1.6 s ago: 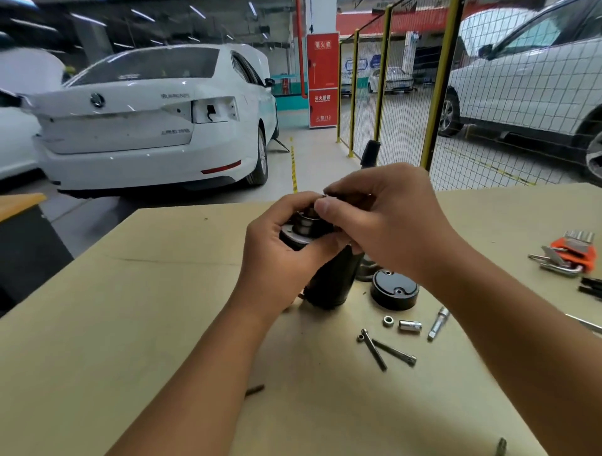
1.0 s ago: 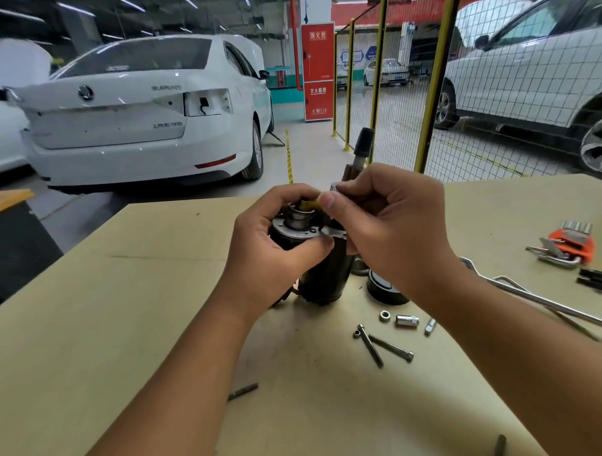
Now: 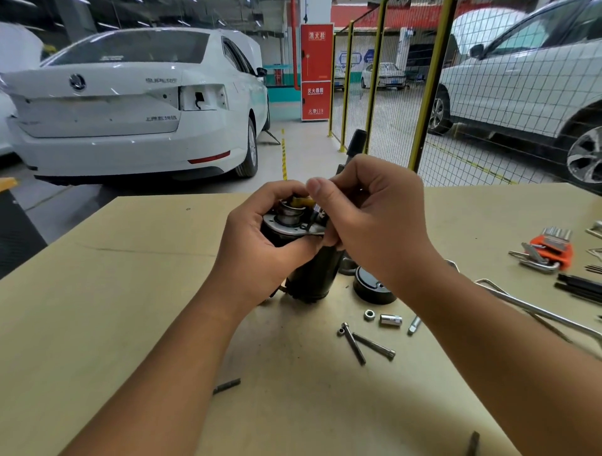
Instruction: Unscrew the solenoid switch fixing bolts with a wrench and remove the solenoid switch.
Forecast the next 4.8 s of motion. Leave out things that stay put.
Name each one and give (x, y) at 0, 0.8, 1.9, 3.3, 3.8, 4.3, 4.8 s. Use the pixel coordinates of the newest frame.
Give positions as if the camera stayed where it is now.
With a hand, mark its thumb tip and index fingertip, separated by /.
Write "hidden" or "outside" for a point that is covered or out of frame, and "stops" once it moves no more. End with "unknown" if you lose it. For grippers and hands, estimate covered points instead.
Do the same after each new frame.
chrome hex bit socket: (323, 214) (321, 209) (320, 205) (325, 207) (322, 208) (320, 206) (317, 203)
right hand: (315, 181)/(332, 200) (326, 180)/(339, 200) (322, 182)/(335, 197) (331, 181)/(341, 200) (329, 184)/(335, 197) (319, 185)/(332, 196) (300, 174)/(321, 190)

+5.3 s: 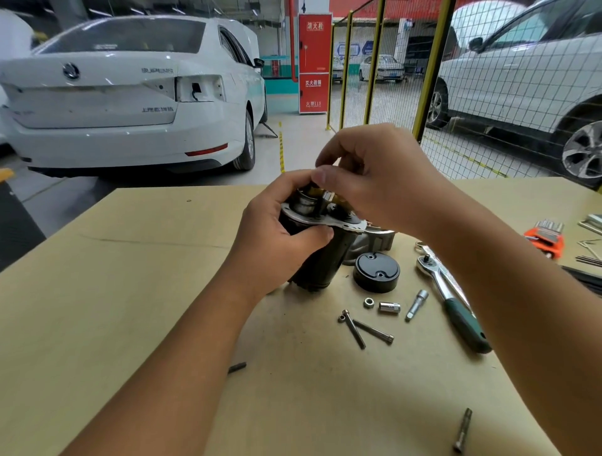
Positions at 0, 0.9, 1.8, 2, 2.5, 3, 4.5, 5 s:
chrome hex bit socket: (327, 196) (323, 190) hidden hidden hidden (317, 184) hidden hidden
left hand: (330, 229)/(329, 176) (321, 228)/(321, 184) (324, 231)/(315, 193) (326, 229)/(312, 196) (334, 232)/(315, 195) (332, 228)/(312, 185) (325, 231)/(315, 183) (323, 234)/(313, 196)
right hand: (315, 172)/(320, 176) (299, 169)/(323, 177) (318, 156)/(342, 172) (335, 161)/(345, 175) (300, 153)/(340, 193) (280, 186)/(317, 204) (298, 142)/(341, 171) (326, 167)/(335, 173)

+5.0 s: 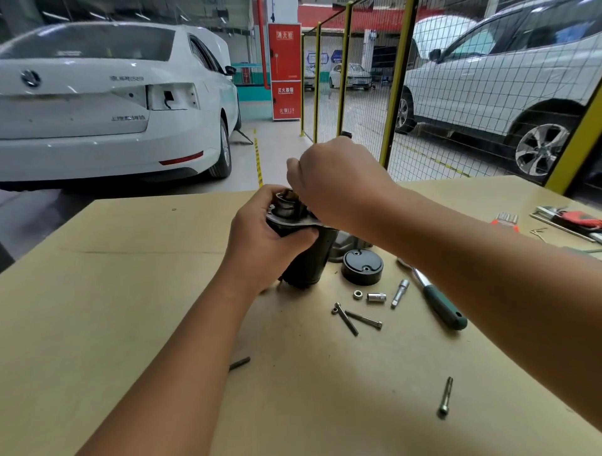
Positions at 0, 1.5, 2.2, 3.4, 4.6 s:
long offset ring wrench: (498, 281) (498, 281) (498, 281) (461, 258) (474, 263)
left hand: (314, 232)/(303, 199) (313, 202)/(308, 177) (314, 206)/(318, 185) (298, 203)/(312, 181) (285, 218)/(304, 191)
right hand: (314, 171)/(323, 176) (296, 170)/(333, 182) (302, 174)/(331, 189) (445, 282)/(451, 285) (452, 270)/(454, 273)

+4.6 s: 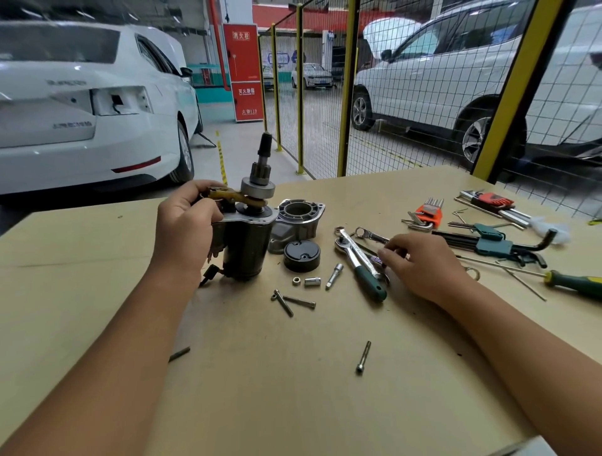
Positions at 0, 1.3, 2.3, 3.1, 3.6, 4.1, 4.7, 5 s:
chrome hex bit socket: hidden (246, 199) (246, 197) (244, 195) (242, 194) (246, 194) (245, 195) (240, 188)
long offset ring wrench: (388, 243) (401, 251) stops
right hand: (378, 251)/(381, 254) (252, 188)/(247, 185) (248, 185)/(245, 178) (245, 178)/(244, 178) (242, 179)/(238, 174) (237, 174)/(247, 180) (246, 182)/(248, 186) (247, 182)/(231, 181)

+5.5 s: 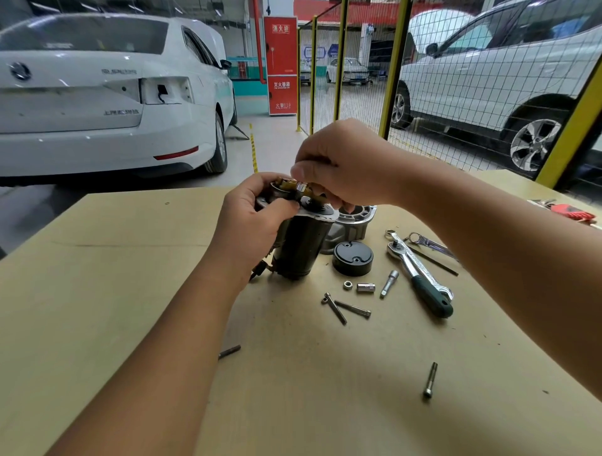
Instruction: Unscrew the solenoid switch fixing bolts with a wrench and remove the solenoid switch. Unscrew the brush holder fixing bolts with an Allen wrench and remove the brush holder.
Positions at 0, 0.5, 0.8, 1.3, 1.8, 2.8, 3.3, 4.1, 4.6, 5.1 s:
black starter motor assembly: (298, 239) (299, 239) (299, 240) (299, 234) (313, 238) (308, 235) (307, 236) (304, 238) stops
chrome hex bit socket: (301, 186) (303, 186) (301, 186) (404, 200) (413, 224) (428, 260) stops
long offset ring wrench: (433, 245) (433, 245) (433, 245) (433, 245) (433, 245) (433, 245) (480, 273) (481, 278) stops
small silver Allen key: hidden hidden hidden hidden hidden hidden hidden (277, 309) (271, 303) (303, 157)
long thin Allen key: (478, 277) (478, 277) (478, 277) (478, 277) (478, 277) (458, 257) stops
left hand: (292, 202)/(296, 181) (292, 201)/(299, 182) (292, 200)/(300, 180) (290, 203)/(292, 181) (304, 205)/(313, 183) (290, 198)/(291, 185) (290, 199)/(293, 186) (291, 198)/(294, 188) (284, 196)/(290, 189) (292, 197)/(292, 191)
right hand: (296, 166)/(304, 180) (295, 165)/(310, 179) (293, 160)/(307, 181) (419, 181)/(410, 190) (463, 213)/(460, 213) (453, 251)/(459, 259) (466, 259)/(482, 267) (340, 276)/(349, 280) (296, 302)/(292, 294) (309, 133)/(317, 126)

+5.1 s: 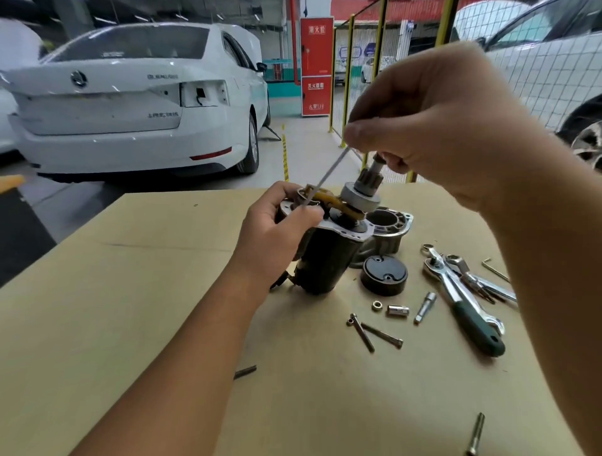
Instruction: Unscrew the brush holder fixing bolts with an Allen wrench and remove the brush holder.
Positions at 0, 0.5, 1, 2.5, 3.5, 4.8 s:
small silver Allen key: (333, 167) (344, 184) (347, 165) (340, 167) (353, 173) (338, 178)
left hand: (319, 208)/(320, 201) (316, 211)/(316, 197) (298, 211)/(320, 197) (303, 207)/(321, 178) (326, 204)/(333, 192) (332, 242)/(312, 200)
right hand: (341, 139)/(350, 131) (349, 176)/(352, 172) (328, 167)/(331, 195) (322, 176)/(328, 200) (361, 124)/(373, 173) (356, 130)/(356, 152)

